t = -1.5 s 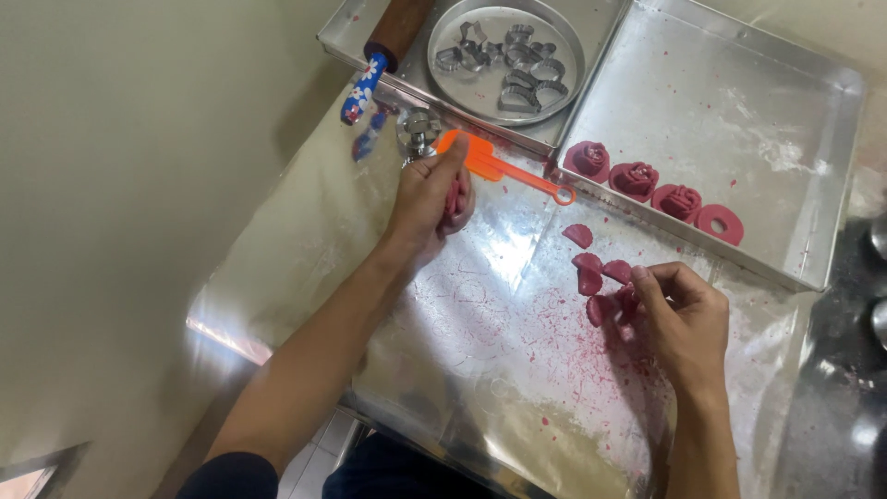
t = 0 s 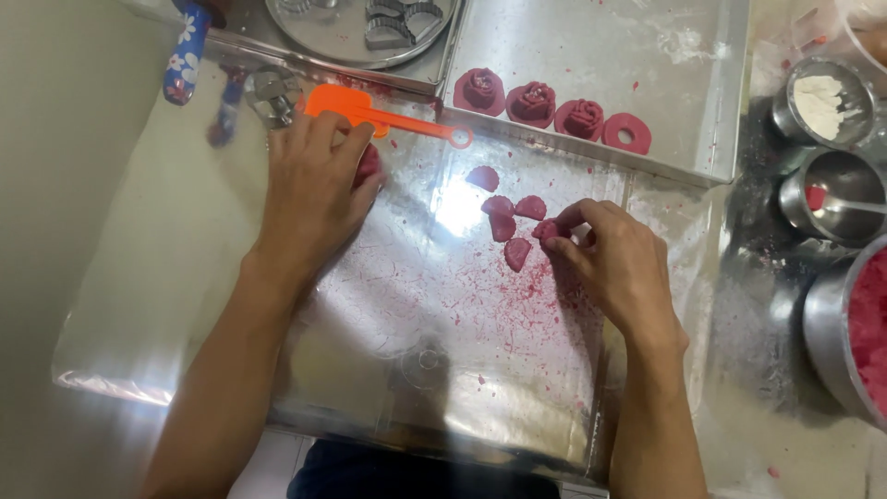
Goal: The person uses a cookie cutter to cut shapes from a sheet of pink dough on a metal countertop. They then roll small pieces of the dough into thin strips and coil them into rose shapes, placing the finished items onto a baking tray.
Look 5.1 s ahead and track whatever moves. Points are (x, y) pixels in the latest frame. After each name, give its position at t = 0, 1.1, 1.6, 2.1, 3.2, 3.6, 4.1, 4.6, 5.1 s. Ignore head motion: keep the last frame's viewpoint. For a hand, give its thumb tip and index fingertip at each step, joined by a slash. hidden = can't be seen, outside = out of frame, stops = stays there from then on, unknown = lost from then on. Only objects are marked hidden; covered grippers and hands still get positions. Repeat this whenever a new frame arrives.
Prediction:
pink dough half-circle: (517, 254) (517, 254) (517, 254) (517, 254) (517, 254) (517, 254) (517, 254) (591, 293) (685, 343)
pink dough half-circle: (546, 230) (584, 264) (626, 278) (621, 319) (664, 329) (651, 328) (654, 328) hidden hidden
pink dough half-circle: hidden hidden (582, 269) (583, 303) (630, 327) (620, 329) (612, 320) stops
left hand: (378, 181)/(369, 138) (565, 250)/(610, 227) (598, 259)/(624, 242) (591, 309)/(612, 287) (652, 313)/(663, 310) (619, 338)/(632, 324) (585, 302)/(592, 299) (528, 265)/(524, 256) (695, 341)/(726, 322)
right hand: (546, 243)/(558, 231) (589, 254)/(585, 241) (610, 284)/(620, 258) (619, 319)/(624, 309) (641, 327)/(653, 316) (638, 327)/(648, 322) (638, 330)/(661, 316) (631, 311)/(636, 305) (663, 335)/(675, 327)

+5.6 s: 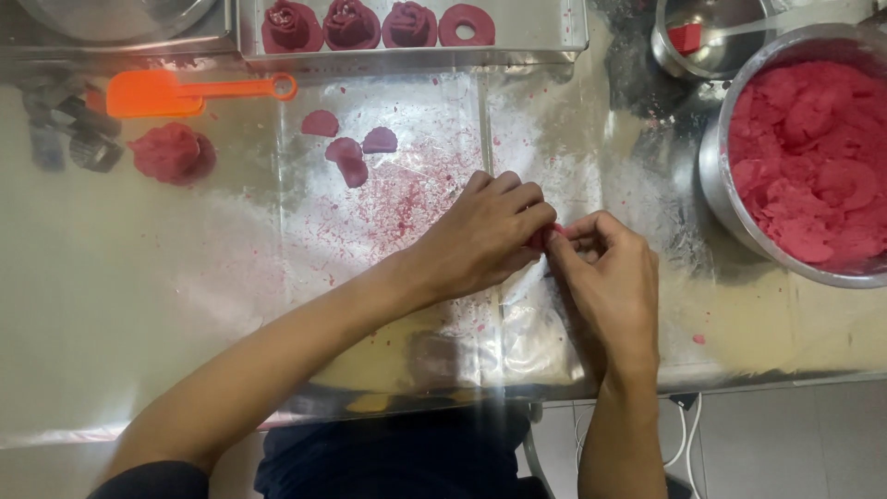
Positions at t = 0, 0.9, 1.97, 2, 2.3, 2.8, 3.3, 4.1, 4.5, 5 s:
pink dough half-circle: (353, 171) hidden (577, 226) (577, 226) (577, 227) (547, 239) (547, 239) hidden hidden hidden
pink dough half-circle: (378, 140) (378, 140) (378, 140) (378, 140) (378, 140) (378, 140) (377, 140) (575, 242) (585, 242) (583, 244)
pink dough half-circle: (549, 234) (525, 236) (525, 236) (525, 236) (525, 236) (525, 236) (525, 236) hidden hidden hidden
left hand: (533, 254)/(535, 233) (340, 161)/(339, 155) (568, 234)/(567, 231) (569, 235)/(568, 232) (567, 234)/(568, 233) (441, 167)/(446, 155) (345, 155)/(342, 154) (527, 214)/(543, 198) (560, 243)/(571, 243) (548, 249)/(561, 240)
right hand: (548, 238)/(558, 243) (541, 212)/(561, 212) (577, 238)/(575, 226) (579, 239)/(576, 227) (579, 241)/(578, 229) (560, 231)/(571, 202) (390, 150)/(388, 138) (579, 235)/(573, 229) (587, 233)/(586, 225) (585, 237)/(590, 219)

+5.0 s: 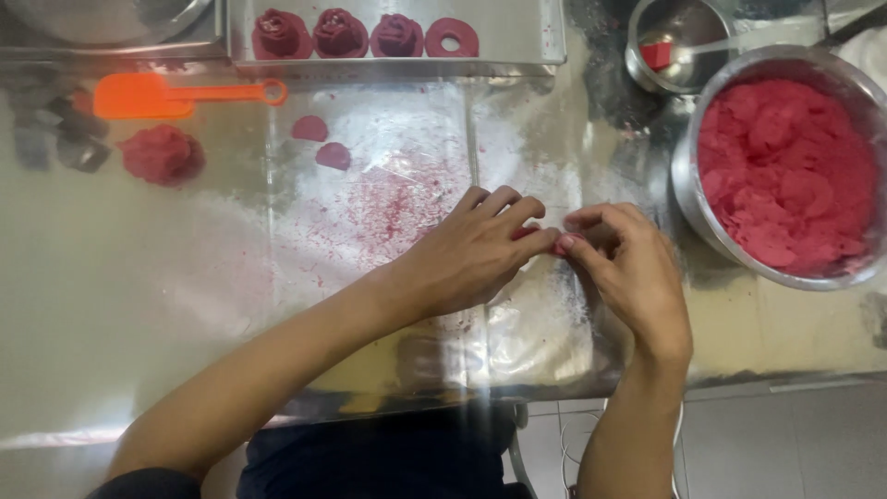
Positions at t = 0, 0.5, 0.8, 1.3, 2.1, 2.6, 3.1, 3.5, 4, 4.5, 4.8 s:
pink dough half-circle: (309, 129) (309, 129) (309, 129) (309, 129) (309, 129) (313, 128) (317, 127) (461, 203) (596, 248) hidden hidden
pink dough half-circle: (333, 155) (338, 167) (342, 174) (557, 251) (592, 242) hidden hidden hidden hidden hidden hidden
left hand: (527, 252)/(539, 244) (349, 172)/(340, 160) (351, 167)/(357, 137) (552, 243)/(595, 217) (575, 247)/(580, 254) (330, 152)/(333, 149) (303, 139)/(315, 127) (418, 238)/(428, 204) (555, 267)/(581, 249) (589, 249)/(599, 252) (596, 249)/(602, 251)
right hand: (563, 241)/(567, 224) (387, 175)/(377, 159) (393, 189)/(394, 157) (536, 248)/(541, 240) (583, 244)/(586, 233) (477, 185)/(477, 177) (318, 147)/(315, 125) (452, 205)/(450, 191) (608, 246)/(606, 244) (607, 252)/(609, 241) (618, 244)/(624, 229)

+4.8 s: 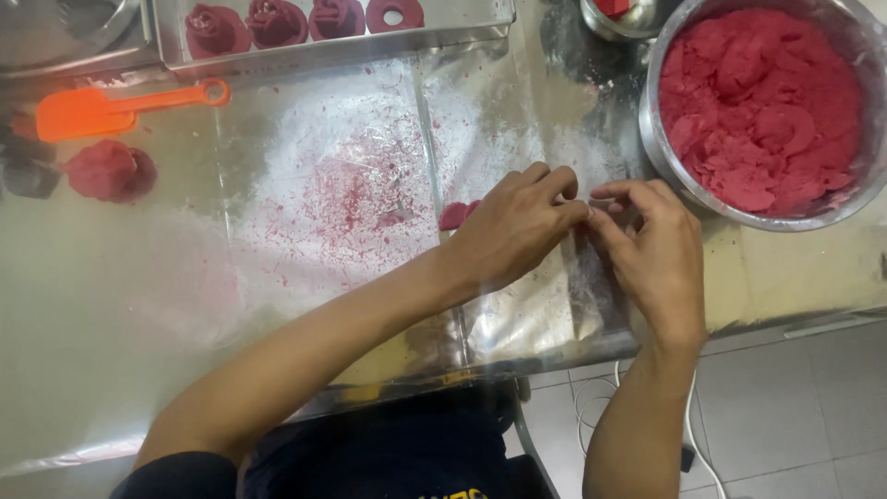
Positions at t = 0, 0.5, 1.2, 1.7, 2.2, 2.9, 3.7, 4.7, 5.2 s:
pink dough petal strip (rose): (471, 213) (521, 218) (506, 223) (518, 228) (519, 228) (527, 225) (533, 226) (541, 229) (544, 226)
left hand: (567, 220)/(574, 220) (464, 241)/(473, 217) (453, 223)/(451, 212) (457, 232)/(462, 220) (469, 233)/(477, 220) (485, 226)/(479, 225) (482, 227)/(495, 224) (503, 226)/(507, 228) (494, 224)/(518, 209)
right hand: (589, 212)/(594, 195) (569, 213)/(571, 209) (463, 252)/(462, 228) (470, 253)/(467, 240) (478, 251)/(473, 236) (499, 246)/(492, 237) (514, 248)/(506, 233) (524, 248)/(517, 231) (539, 249)/(526, 227)

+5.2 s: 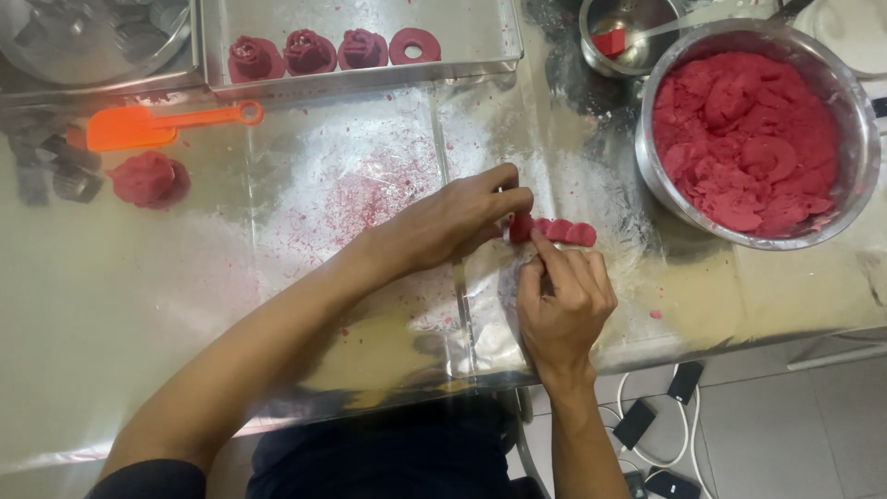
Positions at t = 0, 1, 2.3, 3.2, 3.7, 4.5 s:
pink dough petal strip (rose): (549, 230) (562, 233) (572, 230) (590, 235) (603, 242) hidden
left hand: (501, 232)/(525, 218) (535, 228)/(542, 233) (554, 226)/(577, 217) (571, 238)/(594, 231) (594, 254)/(608, 232) (599, 275)/(611, 260)
right hand: (543, 256)/(532, 235) (554, 257)/(547, 236) (588, 262)/(582, 235) (610, 269)/(609, 234) (629, 267)/(623, 237) (667, 267)/(662, 253)

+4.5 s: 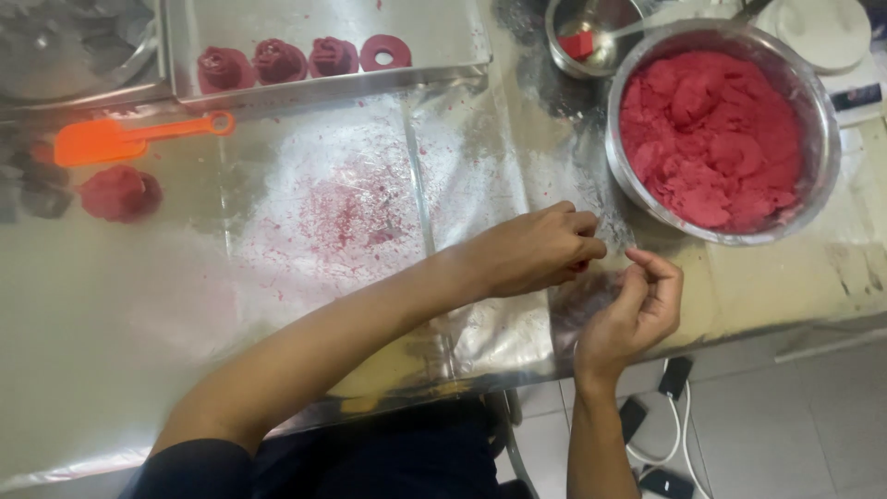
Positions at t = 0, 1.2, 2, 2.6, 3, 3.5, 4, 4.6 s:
pink dough petal strip (rose): hidden (401, 59) (383, 54) stops
left hand: (574, 274)/(585, 259) (399, 78)/(410, 50) (330, 125)/(340, 103) (336, 153)/(330, 166) (336, 159)/(332, 164) stops
right hand: (637, 265)/(632, 251) (453, 141)/(435, 141) (524, 14)/(520, 10) outside outside outside outside outside

